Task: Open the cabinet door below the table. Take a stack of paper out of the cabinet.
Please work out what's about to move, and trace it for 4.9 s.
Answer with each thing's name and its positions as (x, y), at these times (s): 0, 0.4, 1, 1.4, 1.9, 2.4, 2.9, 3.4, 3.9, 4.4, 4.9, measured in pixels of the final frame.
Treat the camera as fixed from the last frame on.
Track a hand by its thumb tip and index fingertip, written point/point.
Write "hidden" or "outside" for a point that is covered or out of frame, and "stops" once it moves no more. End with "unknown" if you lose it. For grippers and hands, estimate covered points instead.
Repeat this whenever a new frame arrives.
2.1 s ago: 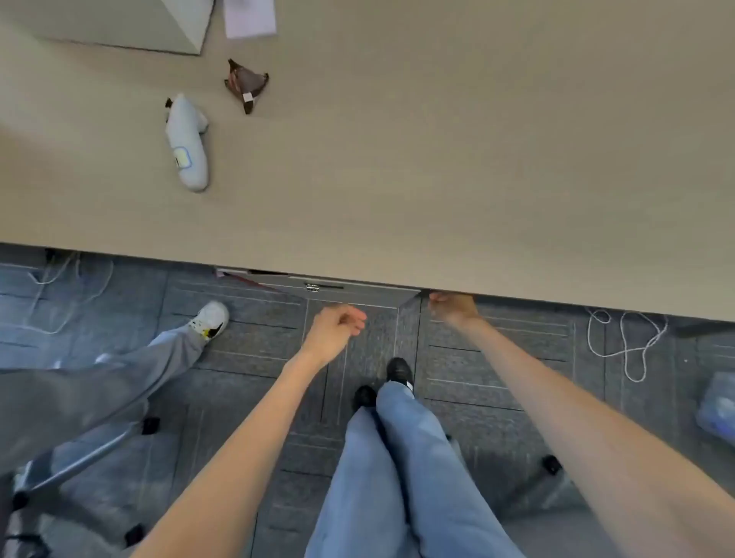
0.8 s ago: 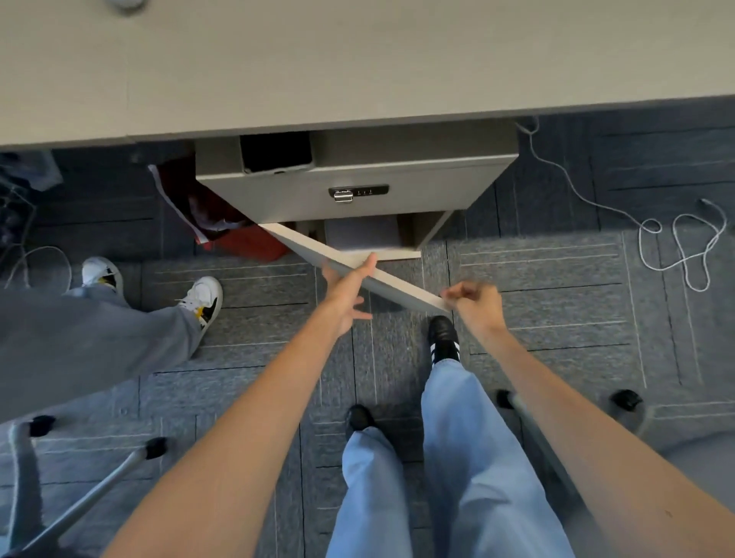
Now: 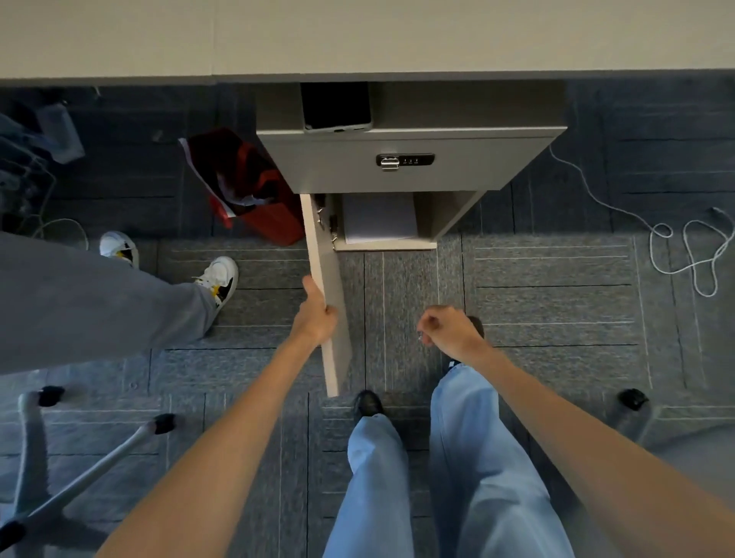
beige cabinet door: (328, 293) (311, 289) (247, 247) stops
stack of white paper: (379, 216) (379, 216) (379, 216) (379, 216) (382, 213) (382, 213) (383, 214) (386, 210) (391, 225) (412, 265) (497, 384)
left hand: (328, 306)/(316, 282) (290, 316)/(288, 284) (377, 257)/(381, 254) (367, 229)/(366, 222) (362, 217)/(338, 207) (365, 217)/(344, 212) (364, 214)/(364, 216) (362, 219)/(353, 206) (366, 236)/(357, 227) (372, 286)/(365, 273) (406, 385)/(395, 359)
right hand: (428, 321)/(420, 334) (403, 314)/(392, 325) (419, 262)/(411, 264) (413, 230)/(411, 226) (403, 217)/(413, 207) (402, 221)/(416, 208) (400, 222)/(413, 210) (400, 211)/(401, 206) (409, 225)/(412, 222) (433, 271)/(439, 272) (501, 387)/(496, 378)

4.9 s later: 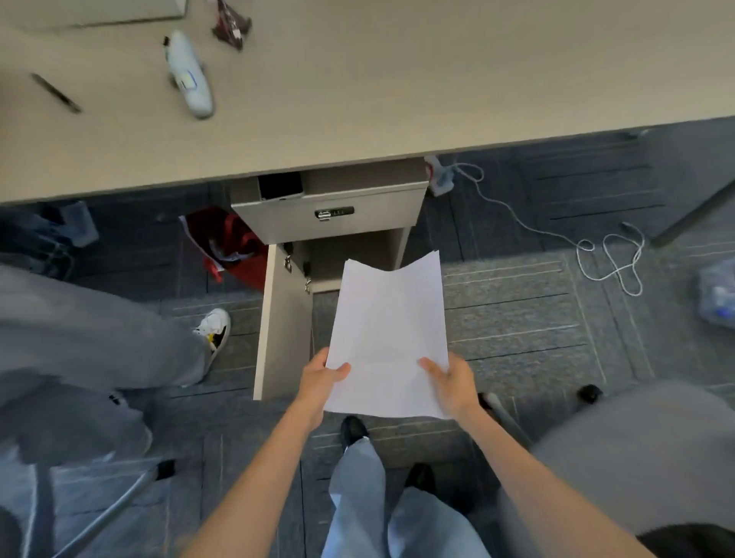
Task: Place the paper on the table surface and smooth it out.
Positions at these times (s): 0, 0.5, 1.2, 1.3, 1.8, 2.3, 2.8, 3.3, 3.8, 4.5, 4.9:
stack of white paper: (388, 339) (452, 280) outside outside outside outside outside outside outside outside outside
left hand: (350, 367)/(344, 352) (394, 336)/(384, 305) (407, 82)/(397, 56) (414, 59)/(404, 34) outside outside outside outside outside outside outside
right hand: (421, 361)/(421, 358) (504, 322)/(495, 313) (531, 39)/(525, 51) (534, 15)/(529, 27) outside outside outside outside outside outside outside

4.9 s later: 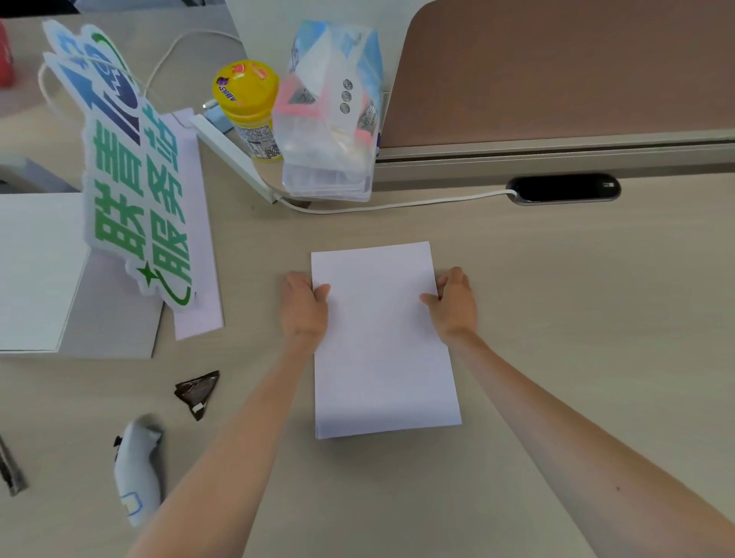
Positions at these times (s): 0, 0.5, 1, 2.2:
left hand: (320, 286)/(307, 290) (306, 337)/(311, 342) (314, 379)/(312, 363) (369, 344)/(363, 310)
right hand: (429, 297)/(442, 288) (445, 353)/(450, 350) (435, 380)/(445, 363) (400, 344)/(406, 308)

